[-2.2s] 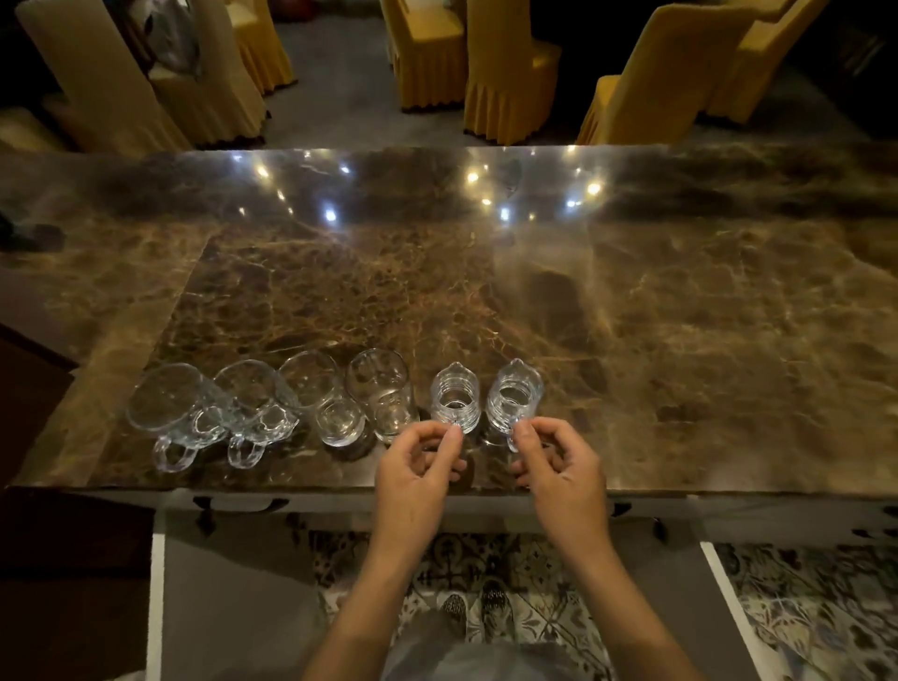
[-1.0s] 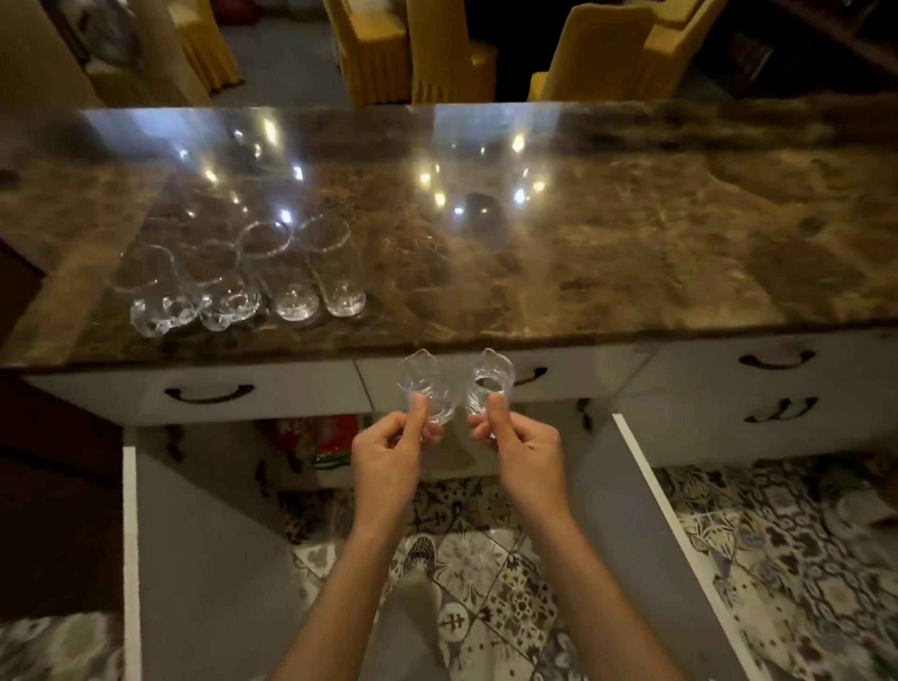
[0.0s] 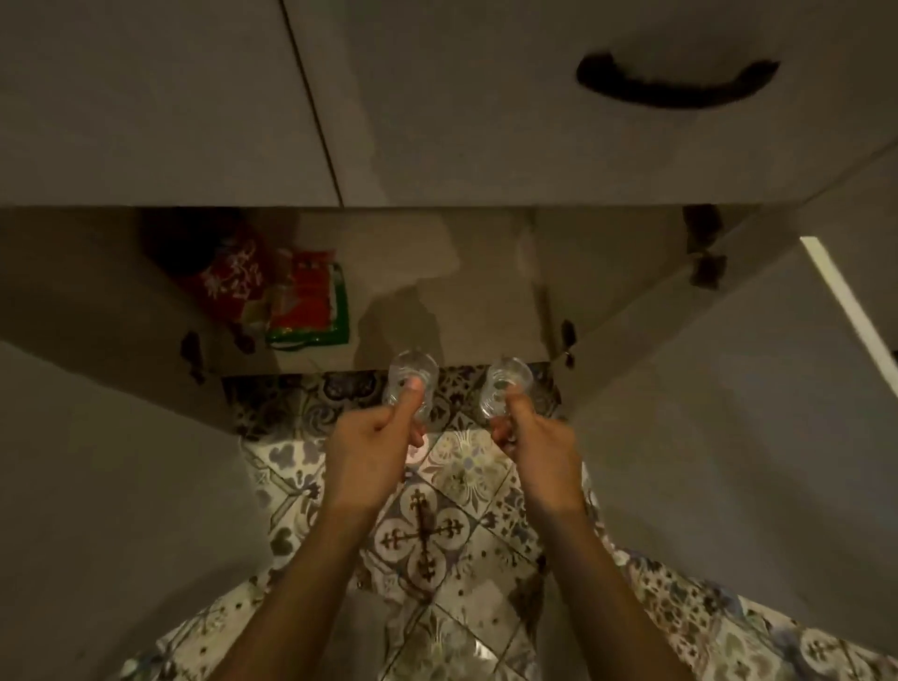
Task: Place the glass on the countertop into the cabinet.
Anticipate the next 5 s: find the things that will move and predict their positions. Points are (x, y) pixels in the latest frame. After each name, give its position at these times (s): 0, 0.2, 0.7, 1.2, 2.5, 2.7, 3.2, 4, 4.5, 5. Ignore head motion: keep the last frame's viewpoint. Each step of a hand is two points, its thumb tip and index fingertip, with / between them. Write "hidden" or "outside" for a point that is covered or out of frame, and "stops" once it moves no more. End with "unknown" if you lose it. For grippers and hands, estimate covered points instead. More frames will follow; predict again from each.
small spouted glass jug: (413, 382) (421, 362) (470, 315) (498, 309) (521, 303) (522, 301) (517, 300) hidden hidden hidden
small spouted glass jug: (505, 388) (487, 362) (511, 320) (529, 311) (543, 302) (543, 302) (541, 304) hidden hidden hidden
left hand: (415, 380)/(423, 442) (432, 362)/(427, 403) (472, 312)/(475, 335) (501, 310)/(492, 318) (519, 310)/(511, 298) (521, 309)/(512, 297) (517, 309)/(502, 297) (454, 323)/(435, 294) (468, 261)/(414, 200) unknown
right hand: (512, 385)/(487, 432) (492, 358)/(480, 387) (514, 314)/(511, 329) (533, 308)/(524, 320) (545, 312)/(539, 312) (548, 310)/(542, 313) (545, 309)/(539, 314) (485, 332)/(518, 301) (516, 252)/(567, 196) unknown

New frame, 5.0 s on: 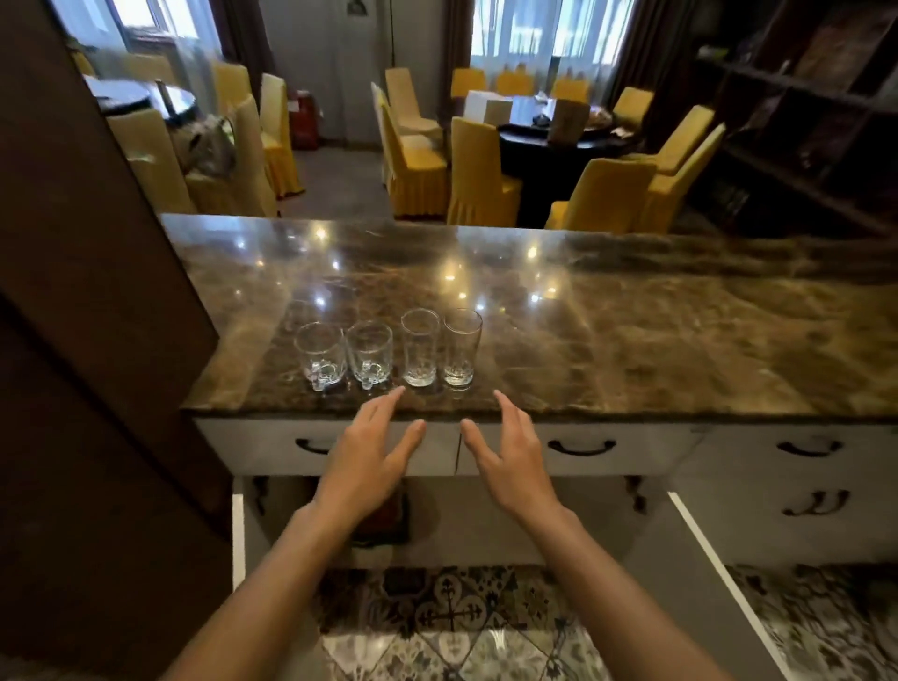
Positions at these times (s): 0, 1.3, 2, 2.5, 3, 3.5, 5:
tall clear glass: (420, 348) (420, 348) (427, 332) (433, 478) (439, 564) (478, 574) (503, 507)
tall clear glass: (460, 348) (461, 340) (485, 345) (515, 464) (505, 542) (513, 556) (526, 508)
left hand: (423, 422)/(403, 384) (442, 345)/(398, 292) (453, 338)/(421, 293) (428, 435)/(444, 436) (426, 522)/(453, 536) (467, 549)/(481, 556) (514, 516)/(498, 499)
right hand: (464, 422)/(496, 390) (436, 356)/(480, 315) (460, 351)/(482, 329) (506, 449)/(510, 439) (493, 529)/(498, 527) (513, 546)/(504, 547) (517, 513)/(527, 495)

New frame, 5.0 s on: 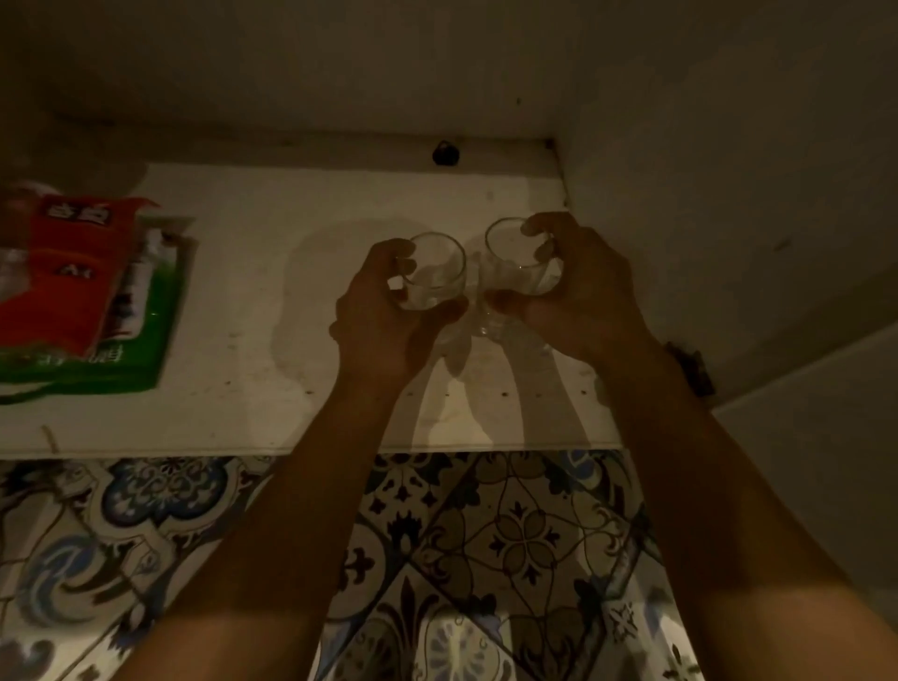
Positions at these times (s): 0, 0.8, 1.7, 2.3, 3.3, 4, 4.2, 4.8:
tall clear glass: (432, 274) (452, 285) (455, 279) (450, 285) stops
tall clear glass: (511, 271) (513, 290) (511, 286) (502, 286) stops
left hand: (467, 300)/(417, 247) (478, 308)/(443, 255) (479, 307)/(439, 251) (476, 304)/(397, 227) unknown
right hand: (479, 289)/(518, 230) (494, 307)/(524, 247) (495, 298)/(527, 232) (469, 279)/(539, 204) unknown

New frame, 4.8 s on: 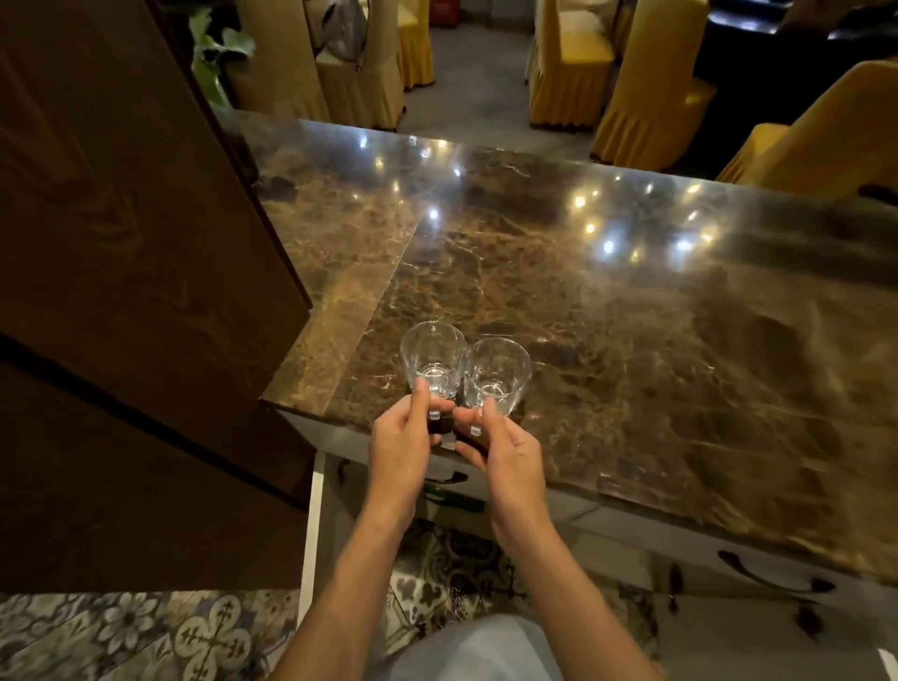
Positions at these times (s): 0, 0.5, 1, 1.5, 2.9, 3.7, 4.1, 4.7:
glass mug with handle: (434, 361) (443, 433) outside (512, 672) (539, 514) (549, 503) stops
glass mug with handle: (495, 376) (517, 451) outside outside (568, 524) (576, 513) stops
left hand: (422, 377)/(454, 401) (434, 448)/(461, 487) outside outside (541, 516)/(537, 529) (551, 505)/(552, 522) (551, 505)/(552, 520) (552, 507)/(542, 508)
right hand: (486, 400)/(450, 414) (522, 469)/(482, 511) outside outside (565, 526)/(561, 537) (574, 516)/(562, 523) (576, 511)/(564, 519) (575, 512)/(568, 526)

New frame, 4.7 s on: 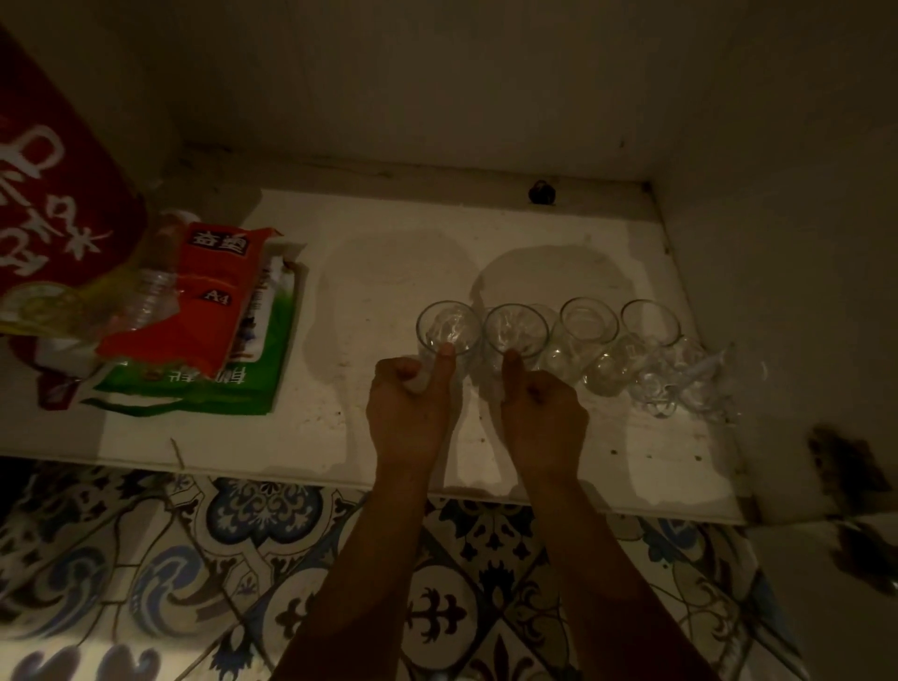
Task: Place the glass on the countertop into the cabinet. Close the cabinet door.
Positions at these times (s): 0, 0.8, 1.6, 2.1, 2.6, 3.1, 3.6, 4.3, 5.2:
glass mug with handle: (449, 336) (425, 343) (425, 343) (425, 343) (425, 343) (425, 343) hidden hidden hidden
glass mug with handle: (515, 338) (500, 348) (500, 348) (500, 348) (500, 348) (500, 348) hidden hidden hidden
white cabinet door: (842, 611) (842, 611) (842, 611) (842, 611) outside outside outside (724, 405) (897, 443)

